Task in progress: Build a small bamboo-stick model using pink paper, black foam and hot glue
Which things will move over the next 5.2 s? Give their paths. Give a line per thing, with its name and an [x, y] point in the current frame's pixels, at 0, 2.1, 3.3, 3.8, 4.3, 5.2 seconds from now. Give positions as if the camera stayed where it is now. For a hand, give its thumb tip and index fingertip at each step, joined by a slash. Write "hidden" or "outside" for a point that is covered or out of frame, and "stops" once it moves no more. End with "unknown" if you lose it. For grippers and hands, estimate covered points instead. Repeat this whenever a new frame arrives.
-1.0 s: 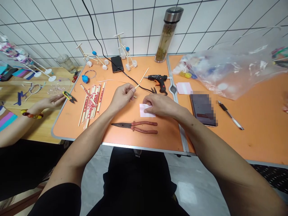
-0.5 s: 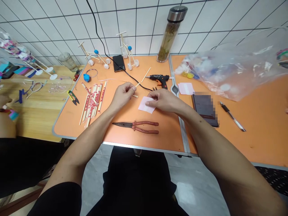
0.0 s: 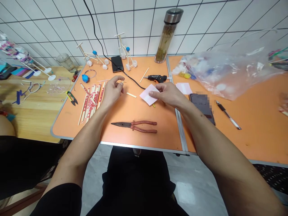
pink paper square: [149, 95] [147, 96] [140, 72] [142, 76] [147, 85] [146, 91]
yellow-green thread snips: [72, 98] hidden [144, 88] [149, 87] [142, 94] [44, 106]
right hand: [148, 94]/[155, 97] [145, 95]/[153, 98] [142, 89]/[148, 92] [149, 80]/[153, 86] [150, 77]/[148, 85] [143, 90]/[143, 88]

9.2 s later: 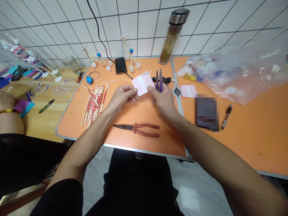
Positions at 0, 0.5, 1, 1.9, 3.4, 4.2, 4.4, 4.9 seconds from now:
pink paper square: [143, 83] [139, 79] [132, 74] [134, 75] stops
purple thread snips: [159, 83] [159, 80] [141, 95] [139, 97] [138, 95] stops
left hand: [143, 89]/[136, 93] [138, 86]/[133, 91] [131, 81]/[124, 85] [133, 82]/[126, 86] stops
right hand: [145, 85]/[147, 88] [153, 77]/[153, 88] [138, 92]/[137, 99] stops

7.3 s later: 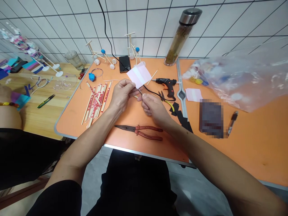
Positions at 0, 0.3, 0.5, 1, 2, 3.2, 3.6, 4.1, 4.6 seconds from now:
pink paper square: [139, 75] [136, 72] [150, 82] [202, 80] [247, 126] stops
purple thread snips: [142, 94] [166, 80] [172, 75] [220, 72] [187, 110] [158, 88] [161, 88] [159, 89] [157, 91]
small black foam piece: hidden hidden hidden hidden [181, 112] [149, 96] [150, 96] [147, 99] [148, 101]
left hand: [139, 82]/[131, 86] [136, 76]/[127, 83] [148, 88]/[138, 90] [142, 84]/[137, 88] [135, 79]/[129, 84] [152, 100]/[147, 98] [148, 101]/[145, 100] [146, 98]/[145, 96] [147, 106]/[145, 105]
right hand: [141, 92]/[140, 101] [150, 84]/[157, 88] [154, 79]/[163, 78] [208, 82]/[216, 81] [179, 116]/[185, 116] [145, 93]/[155, 94] [148, 93]/[156, 94] [148, 95]/[152, 96] [148, 96]/[150, 98]

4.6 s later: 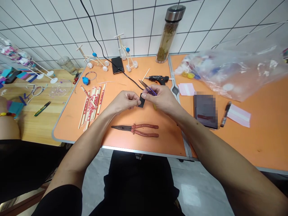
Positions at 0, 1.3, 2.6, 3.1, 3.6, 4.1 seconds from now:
purple thread snips: [149, 89] [139, 93] hidden [138, 94] stops
small black foam piece: [142, 100] [128, 82] [130, 82] stops
left hand: [141, 105]/[139, 104] [132, 84]/[127, 88] stops
right hand: [141, 95]/[143, 96] [140, 89]/[138, 99] unknown

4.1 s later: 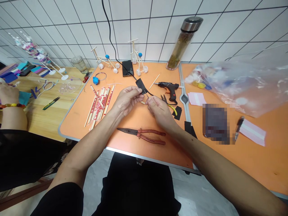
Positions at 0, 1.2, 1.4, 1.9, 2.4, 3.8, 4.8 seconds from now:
small black foam piece: [142, 86] [143, 87] [143, 87] [144, 88] [145, 89] [146, 92] [146, 93]
left hand: [143, 89]/[139, 91] [146, 89]/[140, 92] [146, 90]/[140, 92] [148, 91]/[141, 93] [149, 92]/[143, 95] stops

